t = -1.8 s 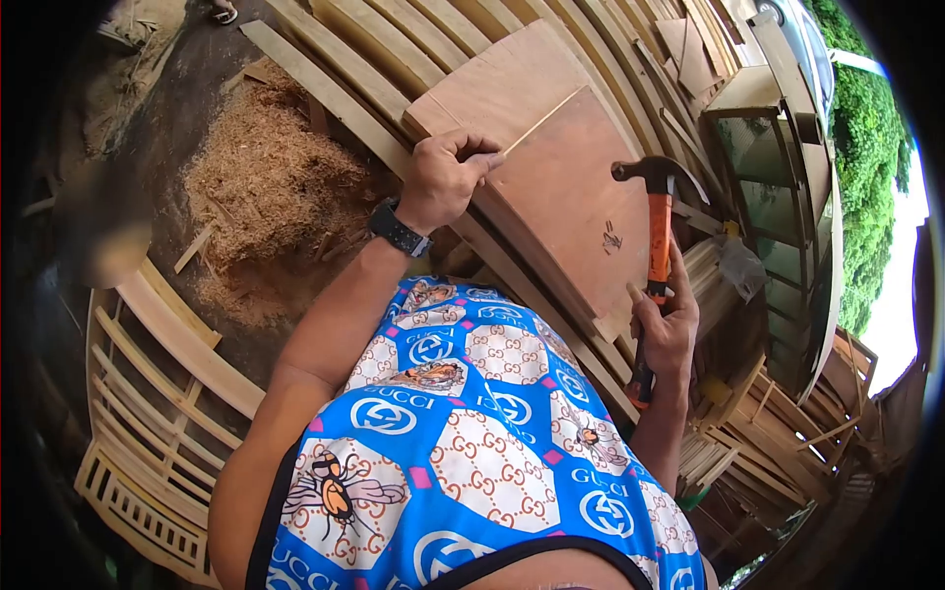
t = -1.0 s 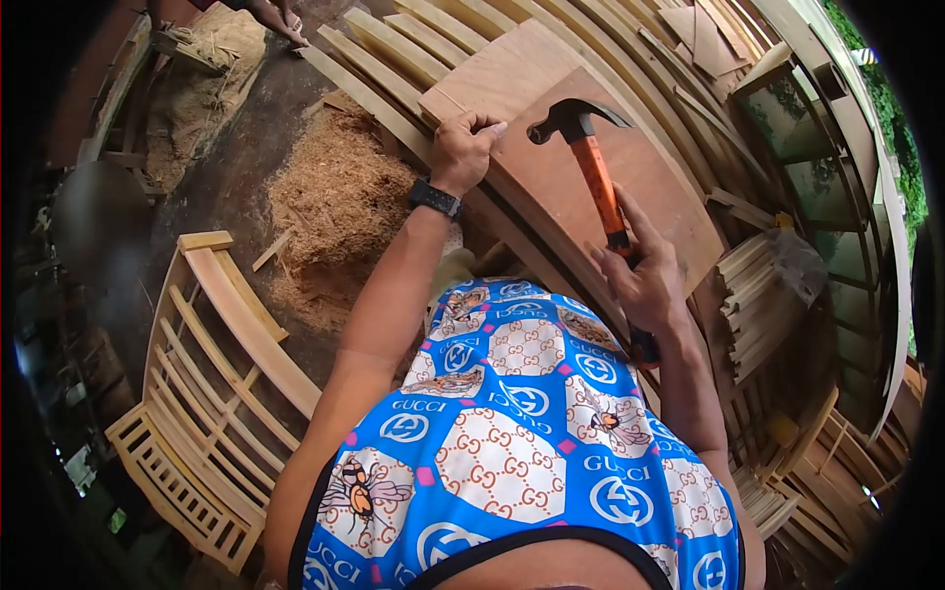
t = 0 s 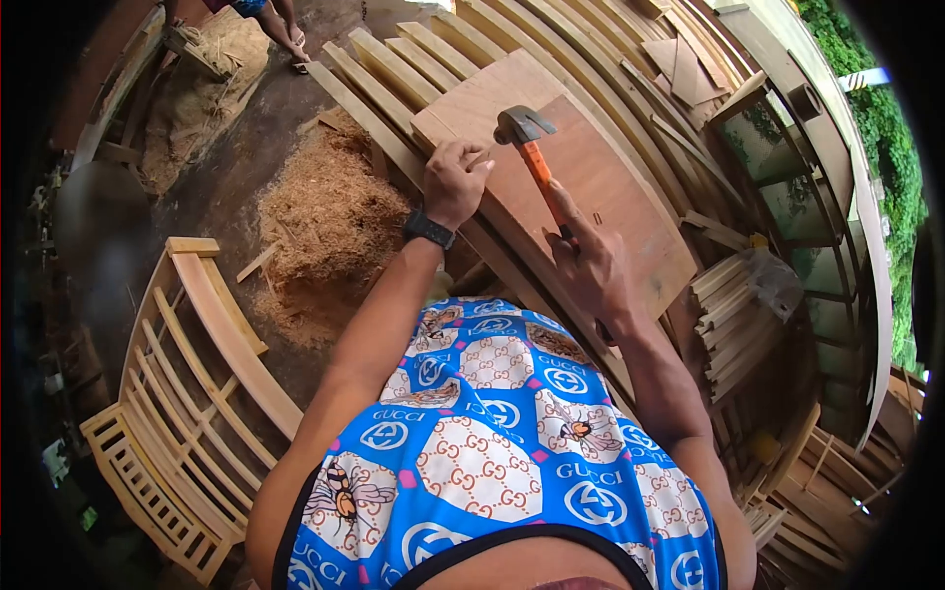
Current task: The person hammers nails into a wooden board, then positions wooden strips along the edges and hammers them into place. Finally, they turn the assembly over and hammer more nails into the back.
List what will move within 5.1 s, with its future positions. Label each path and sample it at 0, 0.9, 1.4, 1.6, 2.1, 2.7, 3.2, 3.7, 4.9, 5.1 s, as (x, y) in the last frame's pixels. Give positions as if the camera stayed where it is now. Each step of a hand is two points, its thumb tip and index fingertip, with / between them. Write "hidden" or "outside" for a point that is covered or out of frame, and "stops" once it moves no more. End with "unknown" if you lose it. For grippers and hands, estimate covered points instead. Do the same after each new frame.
claw hammer with orange and black handle: (543, 177) (538, 191) (548, 171) (627, 204) (648, 266) (629, 232) (588, 190) (559, 159) (571, 166) (580, 143)
small metal nail: hidden hidden hidden hidden hidden (486, 126) (502, 117) (512, 124) hidden hidden
left hand: (492, 162)/(485, 151) (481, 173)/(477, 161) (480, 178)/(463, 171) (520, 195)/(522, 180) (579, 231)/(577, 230) (486, 114)/(488, 115) (507, 115)/(505, 117) (513, 124)/(508, 122) (492, 115)/(488, 93) (494, 113)/(491, 93)
right hand: (558, 247)/(552, 187) (546, 247)/(549, 194) (558, 229)/(559, 179) (613, 240)/(637, 200) (628, 300)/(656, 266) (608, 265)/(638, 230) (573, 243)/(601, 195) (552, 209)/(570, 158) (561, 208)/(594, 163) (568, 198)/(590, 150)

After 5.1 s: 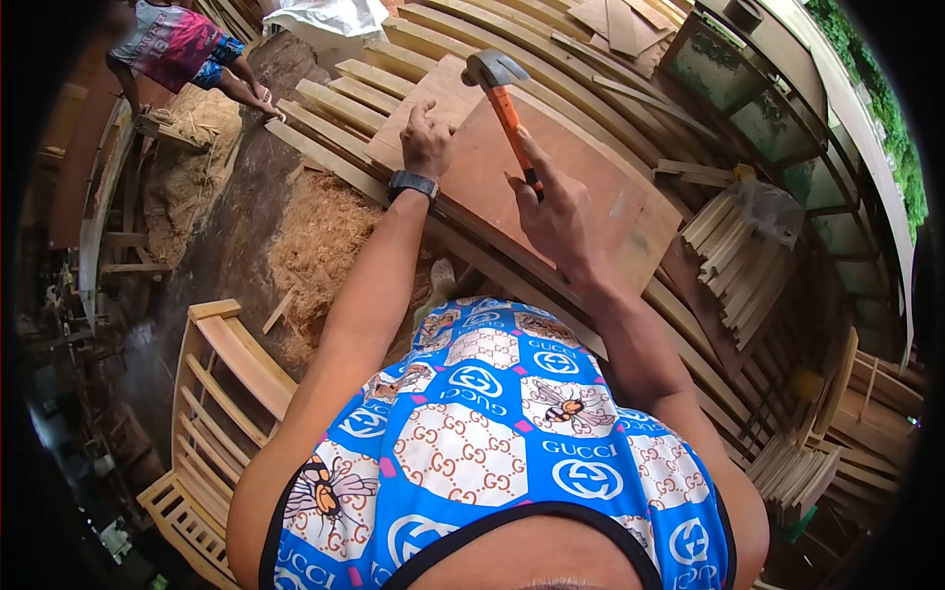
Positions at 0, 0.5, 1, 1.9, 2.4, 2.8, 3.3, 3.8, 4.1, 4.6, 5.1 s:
claw hammer with orange and black handle: (511, 125) (510, 142) (624, 202) (644, 207) (630, 235) (612, 236) (601, 241) (626, 239) (608, 234) (592, 234) (615, 267)
small metal nail: hidden hidden hidden (542, 189) (563, 183) (557, 187) (554, 193) hidden hidden hidden hidden
left hand: (441, 121)/(434, 103) (440, 120)/(435, 103) (514, 182)/(514, 177) (543, 188)/(544, 186) (562, 181)/(559, 178) (555, 188)/(554, 182) (555, 193)/(553, 188) (548, 188)/(554, 176) (544, 183)/(550, 167) (549, 181)/(555, 167) (488, 164)/(490, 159)
right hand: (516, 181)/(521, 129) (520, 185)/(517, 140) (611, 233)/(634, 195) (624, 244)/(649, 201) (611, 270)/(626, 245) (598, 269)/(626, 228) (593, 284)/(612, 237) (609, 286)/(635, 238) (596, 280)/(618, 233) (588, 283)/(602, 238) (600, 301)/(627, 260)

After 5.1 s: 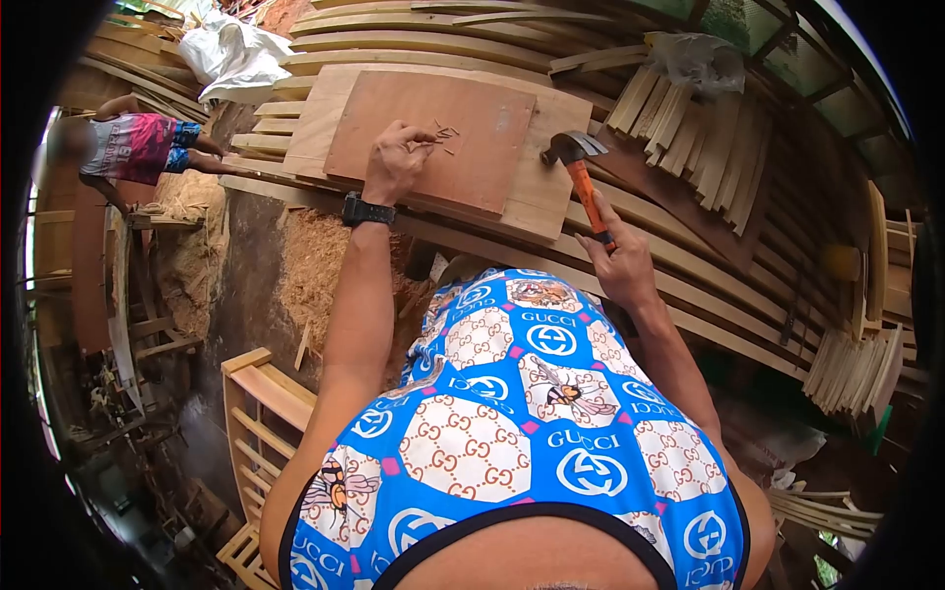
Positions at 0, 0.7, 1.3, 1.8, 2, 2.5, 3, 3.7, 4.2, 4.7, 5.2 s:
claw hammer with orange and black handle: (588, 199) (591, 200) (600, 198) (562, 140) (539, 161) (545, 158) (546, 161) (545, 161) (543, 160) (537, 165) (496, 114)
small metal nail: hidden hidden (418, 103) hidden hidden hidden hidden hidden hidden hidden (390, 71)
left hand: (429, 143)/(429, 138) (438, 134)/(438, 126) (418, 109)/(420, 102) (399, 70)/(398, 69) (397, 65)/(395, 68) (396, 64)/(394, 65) (396, 65)/(395, 65) (398, 66)/(395, 68) (400, 70)/(402, 69) (397, 65)/(396, 65) (390, 70)/(392, 68)
right hand: (584, 239)/(598, 188) (586, 242)/(601, 186) (593, 235)/(607, 179) (540, 177)/(546, 154) (526, 202)/(534, 181) (531, 189)/(538, 175) (533, 192)/(538, 176) (533, 192)/(538, 177) (532, 189)/(537, 174) (549, 191)/(527, 184) (465, 162)/(482, 151)

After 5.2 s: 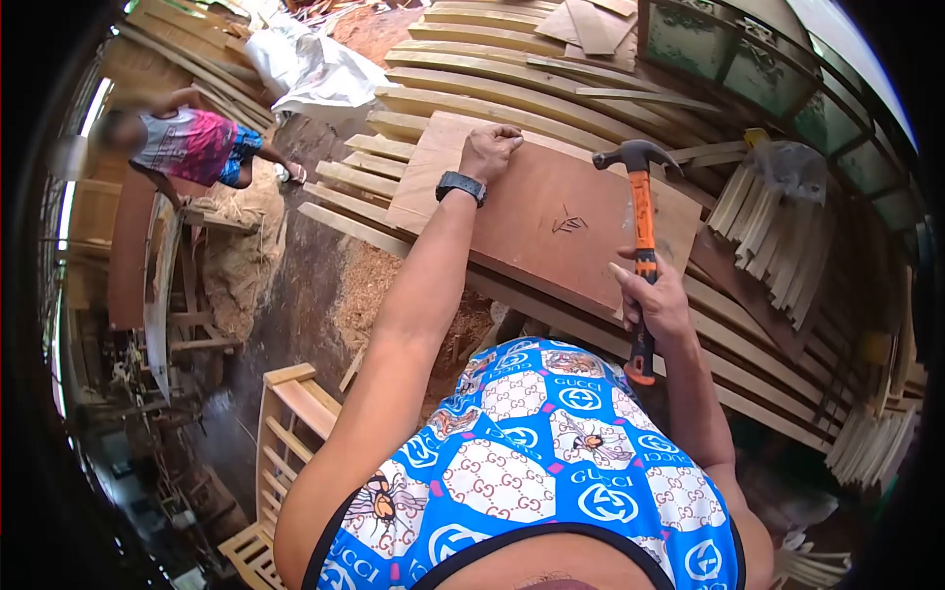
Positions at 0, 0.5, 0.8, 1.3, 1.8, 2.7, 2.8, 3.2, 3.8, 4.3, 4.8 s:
claw hammer with orange and black handle: (644, 226) (608, 185) (592, 170) (573, 173) (575, 174) (575, 158) (568, 174) (583, 168) (651, 217) (670, 220) (651, 216)
left hand: (521, 138)/(520, 135) (527, 143)/(526, 139) (529, 144)/(529, 139) (529, 147)/(532, 141) (530, 145)/(527, 140) (519, 139)/(513, 117) (519, 140)/(512, 117) (521, 142)/(511, 115) (566, 207)/(564, 199) (581, 154)/(581, 151) (594, 160)/(592, 155)
right hand: (616, 269)/(622, 254) (592, 233)/(602, 224) (585, 215)/(600, 195) (577, 214)/(589, 191) (584, 215)/(590, 184) (578, 206)/(582, 153) (573, 217)/(571, 167) (589, 207)/(587, 162) (642, 256)/(661, 210) (658, 255)/(679, 211) (640, 256)/(660, 210)

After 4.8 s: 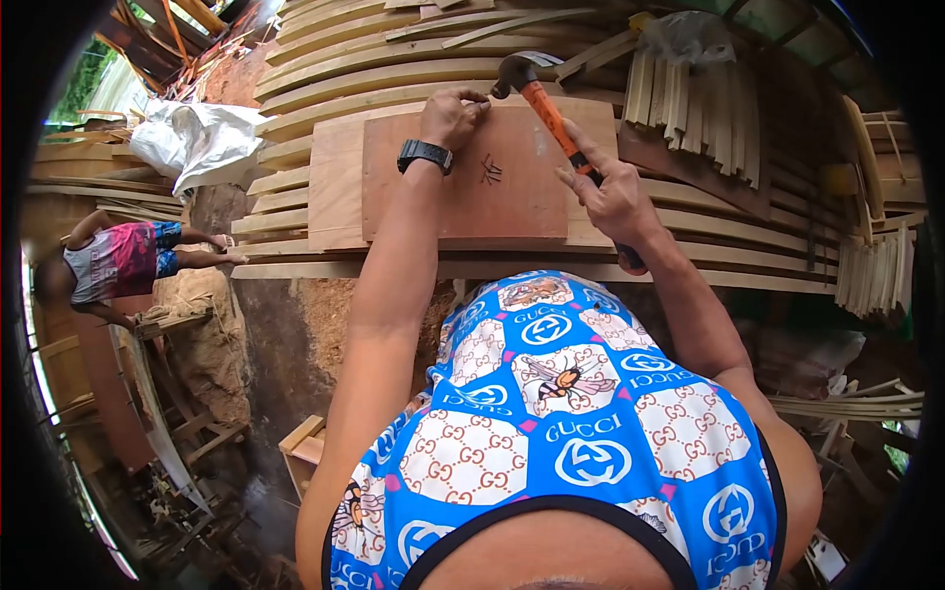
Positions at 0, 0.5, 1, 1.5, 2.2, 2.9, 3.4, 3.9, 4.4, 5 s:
claw hammer with orange and black handle: (561, 133) (548, 126) (545, 130) (549, 123) (535, 127) (590, 142) (563, 164) (512, 200) (495, 215) (484, 225)
small metal nail: hidden hidden hidden hidden hidden hidden (434, 201) (387, 227) (401, 225) (406, 224)
left hand: (486, 104)/(482, 100) (490, 107)/(486, 101) (490, 109)/(488, 104) (484, 110)/(484, 100) (464, 103)/(457, 81) (472, 178)/(468, 173) (436, 203)/(435, 200) (386, 228)/(384, 224) (402, 225)/(398, 225) (403, 224)/(399, 224)
right hand: (566, 177)/(569, 123) (557, 171)/(556, 116) (558, 175)/(554, 121) (566, 177)/(561, 119) (551, 173)/(544, 120) (592, 185)/(598, 133) (583, 215)/(575, 160) (545, 243)/(521, 186) (538, 257)/(506, 202) (539, 263)/(497, 215)

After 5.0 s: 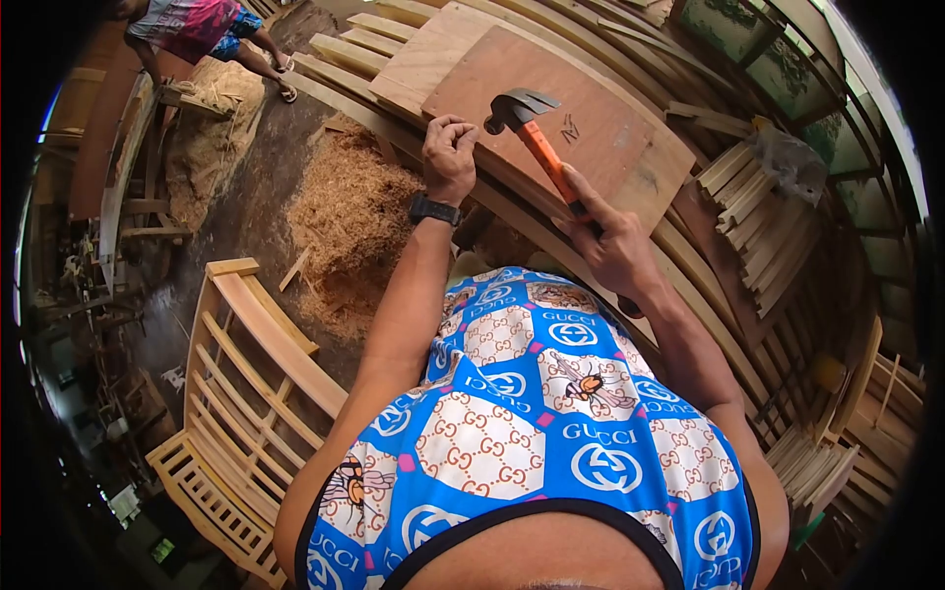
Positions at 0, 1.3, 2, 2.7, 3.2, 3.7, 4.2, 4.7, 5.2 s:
claw hammer with orange and black handle: (552, 167) (518, 145) (507, 136) (610, 200) (624, 225) (623, 243) (622, 232) stops
left hand: (475, 128)/(471, 127) (451, 125)/(417, 109) (437, 125)/(417, 106) (468, 144)/(459, 127) (365, 43)/(361, 27) (380, 20)/(368, 9) (406, 22)/(397, 28) (389, 33)/(391, 36) (384, 26)/(385, 27)
right hand: (573, 229)/(569, 166) (552, 198)/(532, 150) (551, 198)/(527, 145) (612, 263)/(622, 207) (616, 282)/(639, 228) (595, 281)/(620, 256) (599, 279)/(621, 264) (603, 271)/(624, 267) (598, 278)/(617, 270)

